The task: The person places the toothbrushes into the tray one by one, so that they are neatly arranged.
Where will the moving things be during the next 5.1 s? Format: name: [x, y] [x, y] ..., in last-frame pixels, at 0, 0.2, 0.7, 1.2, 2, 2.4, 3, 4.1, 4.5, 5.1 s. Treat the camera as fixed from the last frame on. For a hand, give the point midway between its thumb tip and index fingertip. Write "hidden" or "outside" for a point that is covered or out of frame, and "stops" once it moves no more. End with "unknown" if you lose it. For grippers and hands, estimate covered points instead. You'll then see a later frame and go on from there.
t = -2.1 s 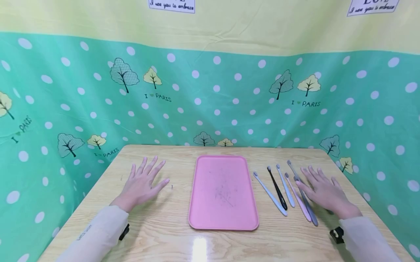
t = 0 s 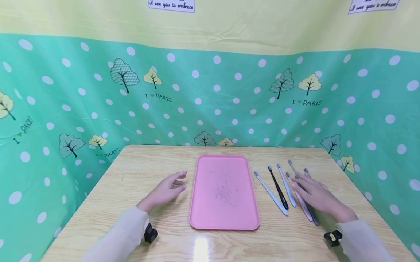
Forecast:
light blue toothbrush: [271, 194] [271, 194] [271, 194] [271, 194] [271, 194] [269, 193] [269, 192] [255, 186] [248, 185] [235, 181]
left hand: [183, 179] [185, 180] [190, 184] stops
right hand: [291, 183] [289, 184] [285, 188] [279, 194] [273, 198] [272, 199] [271, 201] [255, 193] [248, 192] [234, 189]

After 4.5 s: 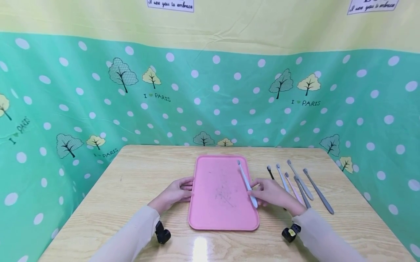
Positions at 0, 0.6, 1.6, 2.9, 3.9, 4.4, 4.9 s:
light blue toothbrush: [247, 185] [234, 181] [210, 184] [198, 187] stops
right hand: [247, 192] [233, 190] [208, 193] [194, 194] [195, 194] stops

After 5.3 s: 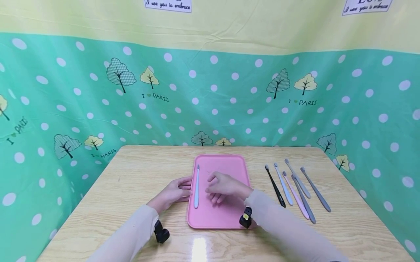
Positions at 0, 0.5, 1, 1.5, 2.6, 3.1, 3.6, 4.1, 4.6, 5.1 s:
black toothbrush: [275, 186] [275, 186] [275, 186] [275, 186] [275, 186] [274, 187] [273, 188] [273, 187] [272, 185] [263, 181]
right hand: [204, 188] [217, 185] [232, 184] [249, 185] [277, 191] [275, 193] [273, 195] [273, 195] [272, 192] [262, 190]

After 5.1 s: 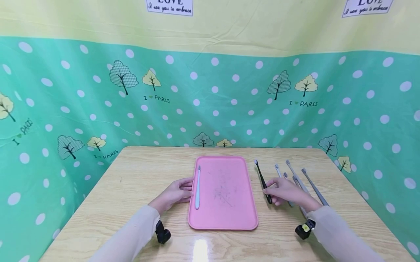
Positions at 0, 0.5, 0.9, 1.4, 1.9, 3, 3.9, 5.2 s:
black toothbrush: [263, 182] [248, 183] [235, 185] [222, 187] [212, 187] [207, 188] stops
right hand: [263, 190] [248, 192] [235, 195] [221, 199] [210, 200] [205, 200] [204, 196] [202, 196]

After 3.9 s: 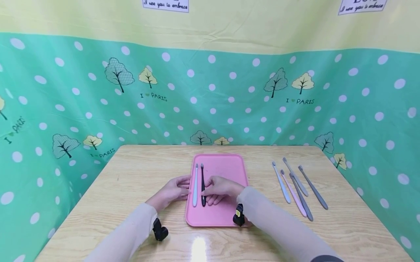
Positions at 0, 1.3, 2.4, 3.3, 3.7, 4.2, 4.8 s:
right hand: [201, 194] [199, 194] [206, 192] [238, 188] [254, 186] [276, 186] [283, 190]

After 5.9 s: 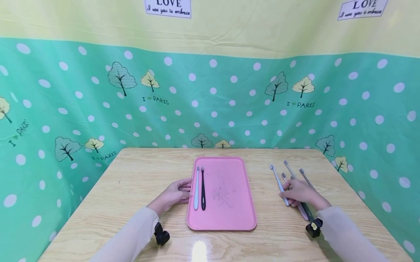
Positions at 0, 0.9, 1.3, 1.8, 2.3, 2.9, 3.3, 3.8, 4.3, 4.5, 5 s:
pale blue toothbrush: [280, 186] [274, 183] [265, 182] [250, 183] [237, 184] [223, 187] [216, 188] [212, 187] stops
right hand: [282, 195] [274, 192] [264, 191] [250, 191] [237, 194] [222, 197] [214, 199] [210, 199] stops

